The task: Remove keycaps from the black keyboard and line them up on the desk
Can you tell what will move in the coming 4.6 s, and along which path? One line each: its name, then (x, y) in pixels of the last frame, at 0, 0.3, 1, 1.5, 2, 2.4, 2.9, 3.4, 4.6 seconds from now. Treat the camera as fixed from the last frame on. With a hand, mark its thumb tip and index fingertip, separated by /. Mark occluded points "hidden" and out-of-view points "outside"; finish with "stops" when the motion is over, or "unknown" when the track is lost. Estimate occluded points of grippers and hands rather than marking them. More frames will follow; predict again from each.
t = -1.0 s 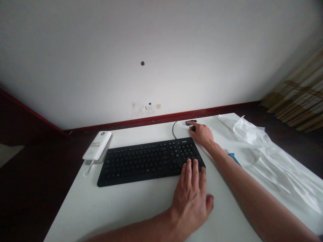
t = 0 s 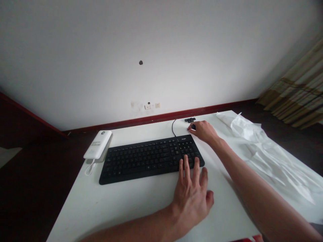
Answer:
black pen-shaped keycap tool: (193, 126) (197, 127) (187, 141) (187, 142) (187, 142) (186, 142) (192, 131) (201, 125) (193, 132)
small black keycap: (189, 130) (189, 132) (180, 148) (181, 148) (181, 148) (180, 148) (181, 138) (184, 145) hidden
right hand: (190, 129)/(189, 128) (191, 132)/(188, 130) (183, 147)/(180, 146) (183, 147)/(179, 146) (183, 147)/(180, 146) (182, 147)/(179, 146) (182, 135)/(183, 135) (192, 120)/(190, 127) (187, 122)/(193, 130)

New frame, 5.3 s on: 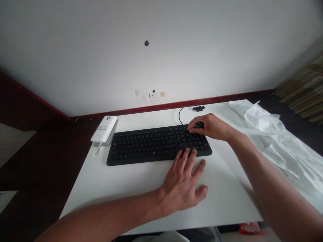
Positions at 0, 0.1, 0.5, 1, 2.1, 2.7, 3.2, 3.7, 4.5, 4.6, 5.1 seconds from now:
black pen-shaped keycap tool: (199, 124) (199, 126) (195, 129) (210, 115) (196, 123) (195, 123) (230, 112) (225, 111) (202, 113) stops
small black keycap: (188, 132) (189, 132) (187, 137) (187, 138) hidden hidden hidden hidden hidden hidden hidden
right hand: (190, 130)/(188, 130) (190, 131)/(188, 131) (190, 135)/(187, 135) (195, 111)/(206, 124) (184, 120)/(193, 130) (184, 121)/(191, 132) (219, 102)/(225, 112) (218, 104)/(217, 111) (200, 115)/(199, 108) (200, 115)/(198, 109) (200, 116)/(199, 113)

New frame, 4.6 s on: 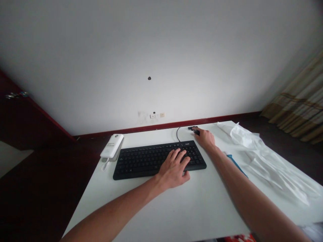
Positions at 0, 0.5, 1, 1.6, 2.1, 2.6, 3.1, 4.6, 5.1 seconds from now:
black pen-shaped keycap tool: (197, 132) (197, 134) (199, 135) (199, 141) (194, 146) (193, 147) (196, 139) stops
small black keycap: (193, 130) (193, 132) (193, 138) (190, 147) (188, 150) (187, 151) (188, 142) hidden hidden
right hand: (194, 133)/(193, 128) (194, 134)/(194, 132) (194, 138)/(193, 137) (193, 147)/(190, 145) (191, 149)/(192, 151) (190, 150)/(191, 151) (190, 141)/(189, 142) (185, 137)/(193, 146) (184, 139)/(191, 148)

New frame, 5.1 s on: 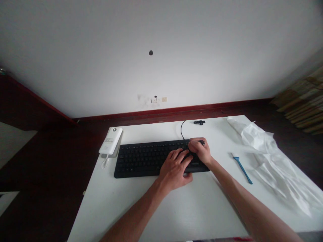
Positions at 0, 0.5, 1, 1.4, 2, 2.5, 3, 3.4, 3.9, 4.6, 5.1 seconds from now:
black pen-shaped keycap tool: (201, 143) (199, 143) (216, 137) (213, 136) (213, 135) (214, 136) (212, 128) (205, 127) (206, 129) (208, 143) (206, 148)
small black keycap: (201, 124) (201, 124) (201, 124) (201, 124) (201, 124) (201, 124) (201, 124) (201, 124) (201, 128) (202, 145) (197, 150)
left hand: (191, 172)/(194, 157) (191, 173)/(194, 157) (192, 173)/(194, 157) (196, 176)/(197, 159) (205, 172)/(199, 154) (206, 173)/(199, 155) (210, 176)/(200, 154) (208, 173)/(200, 154) (208, 173)/(200, 154) (208, 176)/(199, 154) (207, 176)/(199, 154)
right hand: (190, 140)/(197, 151) (188, 141)/(195, 151) (211, 127)/(217, 138) (219, 124)/(220, 133) (217, 124)/(218, 132) (219, 124)/(219, 132) (207, 127)/(207, 125) (202, 126)/(203, 123) (203, 129)/(202, 128) (204, 145)/(201, 143) (200, 149)/(197, 147)

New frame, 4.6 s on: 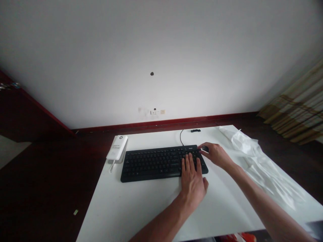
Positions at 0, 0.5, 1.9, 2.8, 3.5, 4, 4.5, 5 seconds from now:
black pen-shaped keycap tool: (205, 149) (203, 152) (200, 154) (213, 142) (202, 145) (201, 147) (210, 146) (209, 145)
small black keycap: (199, 150) (196, 154) (194, 154) hidden hidden hidden hidden hidden
left hand: (206, 178)/(197, 158) (206, 178)/(198, 157) (206, 178)/(201, 159) (207, 179)/(201, 159) (206, 179)/(201, 159) (206, 179)/(201, 160) (214, 186)/(203, 164) (215, 188)/(203, 165)
right hand: (201, 150)/(198, 148) (198, 154)/(195, 153) (199, 155)/(194, 154) (203, 136)/(209, 148) (192, 142)/(199, 152) (191, 145)/(197, 154) (215, 137)/(218, 146) (214, 136)/(217, 144)

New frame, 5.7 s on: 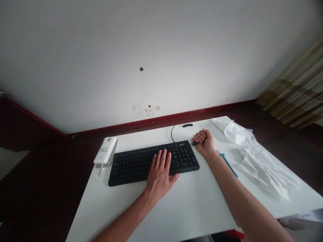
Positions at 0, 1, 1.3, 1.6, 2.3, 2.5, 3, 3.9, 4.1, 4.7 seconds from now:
black pen-shaped keycap tool: (198, 141) (185, 126) (185, 125) (185, 125) (188, 152) (189, 155) (186, 145) (181, 145) (181, 144) (186, 134)
small black keycap: (184, 126) (184, 126) (182, 123) (180, 127) (181, 154) (181, 155) (178, 148) (177, 149) (176, 149) (176, 152)
right hand: (201, 128)/(206, 137) (184, 129)/(179, 124) (185, 127)/(181, 123) (182, 129)/(180, 128) (182, 154)/(181, 153) (184, 155)/(180, 154) (181, 148)/(178, 147) (180, 148)/(177, 148) (180, 148)/(177, 148) (176, 134)/(183, 142)

